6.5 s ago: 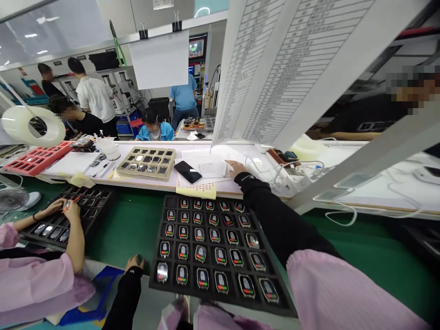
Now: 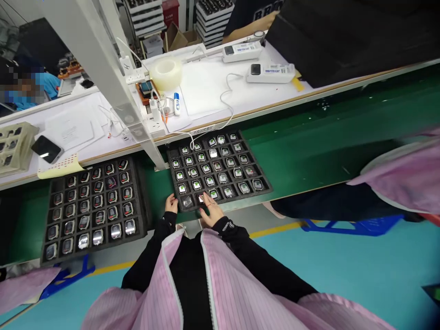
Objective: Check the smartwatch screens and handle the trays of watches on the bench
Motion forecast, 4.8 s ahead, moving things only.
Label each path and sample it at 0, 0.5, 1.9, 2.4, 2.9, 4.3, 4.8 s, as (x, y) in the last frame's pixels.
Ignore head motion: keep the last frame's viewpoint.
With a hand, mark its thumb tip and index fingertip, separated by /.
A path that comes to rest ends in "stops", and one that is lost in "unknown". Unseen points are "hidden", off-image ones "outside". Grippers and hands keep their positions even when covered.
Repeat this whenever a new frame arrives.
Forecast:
left hand: (176, 196)/(175, 195) (178, 193)/(176, 193) (175, 190)/(174, 192) (176, 189)/(174, 190) (176, 197)/(174, 198) (175, 212)/(160, 208) (174, 211)/(160, 208)
right hand: (202, 210)/(202, 192) (203, 214)/(202, 196) (222, 192)/(219, 189) (217, 201)/(212, 193) (199, 193)/(195, 185) (233, 186)/(225, 180) (234, 185)/(225, 178)

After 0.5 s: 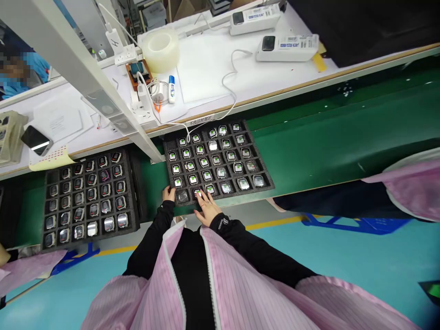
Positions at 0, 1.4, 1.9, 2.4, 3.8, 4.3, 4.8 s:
left hand: (173, 187)/(172, 186) (170, 184)/(170, 185) (171, 183)/(170, 183) (171, 191)/(170, 192) (171, 205)/(156, 201) stops
right hand: (197, 210)/(197, 191) (218, 187)/(215, 183) (212, 197)/(208, 188) (194, 188)/(191, 179) (230, 181)/(223, 175) (231, 180)/(223, 173) (234, 194)/(224, 186)

